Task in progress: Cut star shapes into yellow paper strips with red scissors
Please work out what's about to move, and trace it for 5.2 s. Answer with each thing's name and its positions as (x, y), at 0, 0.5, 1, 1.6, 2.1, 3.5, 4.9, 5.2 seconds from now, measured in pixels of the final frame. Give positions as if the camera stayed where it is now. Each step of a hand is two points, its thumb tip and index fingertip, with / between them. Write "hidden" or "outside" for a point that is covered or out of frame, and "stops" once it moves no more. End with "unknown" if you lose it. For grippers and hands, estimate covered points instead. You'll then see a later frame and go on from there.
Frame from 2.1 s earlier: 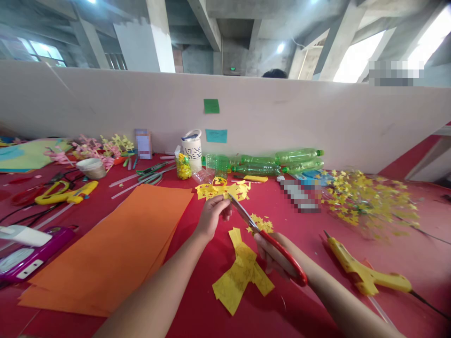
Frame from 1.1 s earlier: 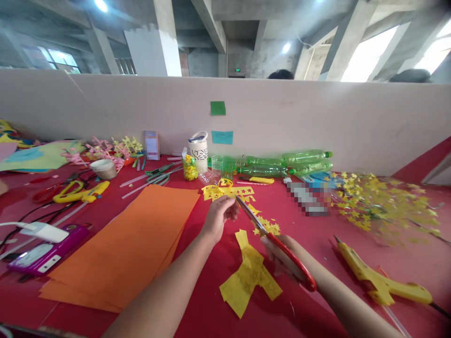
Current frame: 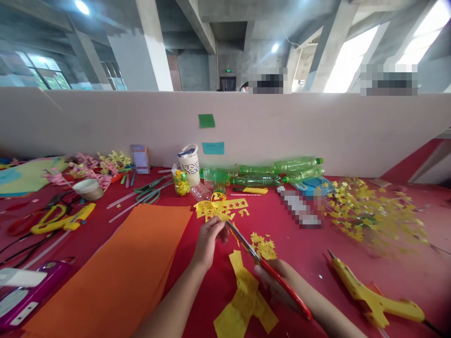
yellow paper strip with star cutouts: (228, 225) (229, 229) (229, 233) (228, 233) (225, 224) (241, 231) (221, 218) (222, 218)

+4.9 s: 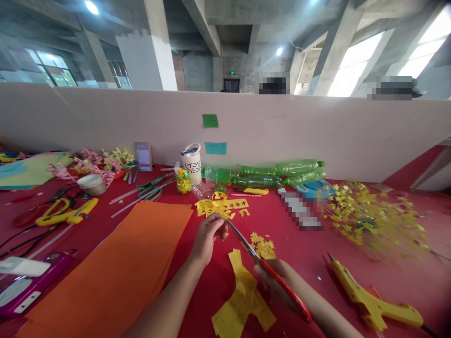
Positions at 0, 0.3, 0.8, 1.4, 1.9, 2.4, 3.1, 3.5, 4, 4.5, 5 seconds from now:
red-handled scissors: (266, 266) (266, 266) (266, 266) (267, 266) (265, 266) (266, 266) (264, 264) (303, 235) (300, 234) (297, 231) (295, 230)
yellow paper strip with star cutouts: (222, 217) (222, 217) (221, 217) (222, 217) (226, 222) (229, 229) (228, 235) (219, 240) stops
left hand: (224, 220)/(224, 225) (225, 221)/(224, 229) (225, 221)/(225, 229) (224, 221)/(224, 230) (226, 223)/(227, 234) (228, 225)/(227, 237) (224, 223)/(223, 233) (240, 231)/(234, 245) (264, 255)/(260, 261) (237, 233)/(236, 236) (237, 234)/(234, 234)
right hand: (251, 270)/(269, 286) (252, 270)/(269, 290) (251, 270)/(268, 289) (252, 272)/(270, 287) (252, 267)/(266, 288) (252, 265)/(266, 288) (250, 260)/(263, 282) (286, 229)/(289, 240) (286, 226)/(287, 236) (285, 226)/(285, 236) (281, 228)/(284, 238)

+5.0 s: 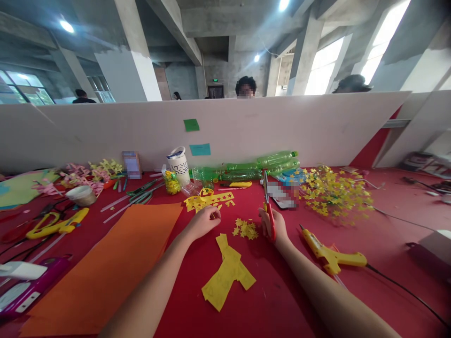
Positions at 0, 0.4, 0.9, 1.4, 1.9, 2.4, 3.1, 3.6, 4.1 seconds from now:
red-handled scissors: (269, 209) (268, 210) (260, 207) (245, 225) (251, 223) (244, 235) (250, 219) (252, 219) (245, 233)
wide yellow paper piece: (220, 284) (223, 283) (225, 251) (221, 255) (223, 240) (206, 221) (226, 245) (232, 242) (221, 285)
narrow yellow paper strip: hidden hidden (213, 260) (208, 261) hidden hidden (212, 257) (215, 237) (212, 228)
left hand: (221, 220)/(219, 220) (235, 259)/(232, 250) (231, 224)/(227, 221) (233, 231)/(229, 224) (232, 226)/(235, 226) (208, 208)/(210, 208) (231, 228)/(232, 221) (226, 226)/(226, 220) (221, 216)/(222, 220)
right hand: (258, 209)/(262, 217) (257, 210)/(260, 218) (249, 211)/(254, 218) (236, 229)/(241, 234) (240, 224)/(248, 231) (233, 238)/(250, 242) (240, 226)/(247, 235) (244, 228)/(252, 234) (235, 234)/(246, 237)

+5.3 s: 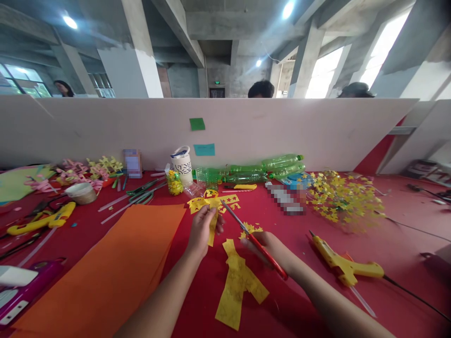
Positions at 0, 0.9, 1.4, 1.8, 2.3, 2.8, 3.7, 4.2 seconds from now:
narrow yellow paper strip: (213, 225) (217, 226) (217, 227) (217, 227) (222, 231) (230, 231) (222, 231) (228, 224)
left hand: (217, 208)/(217, 216) (221, 210)/(221, 217) (221, 211)/(220, 218) (221, 211)/(222, 218) (219, 211)/(217, 222) (221, 212)/(219, 227) (219, 211)/(217, 219) (240, 230)/(234, 229)
right hand: (242, 244)/(258, 252) (237, 243)/(252, 258) (238, 243)/(254, 258) (238, 242)/(255, 258) (237, 242)/(252, 260) (238, 240)/(253, 264) (237, 244)/(254, 261) (243, 232)/(252, 258)

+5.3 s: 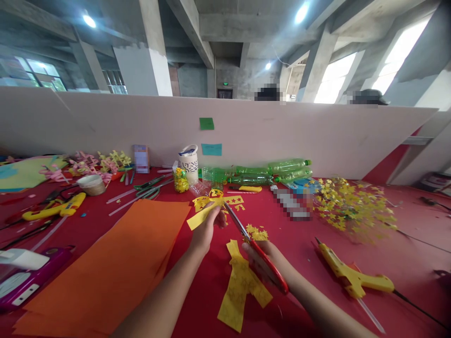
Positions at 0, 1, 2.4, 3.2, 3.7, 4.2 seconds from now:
narrow yellow paper strip: (203, 215) (197, 210) (196, 209) (206, 227) (208, 229) (210, 231)
left hand: (221, 205)/(221, 207) (219, 209)/(218, 221) (216, 209)/(216, 219) (223, 209)/(223, 223) (226, 209)/(224, 222) (223, 213)/(223, 214)
right hand: (239, 245)/(256, 264) (242, 245)/(258, 270) (242, 249)/(259, 266) (241, 247)/(251, 268) (240, 246)/(249, 270) (238, 248)/(248, 270)

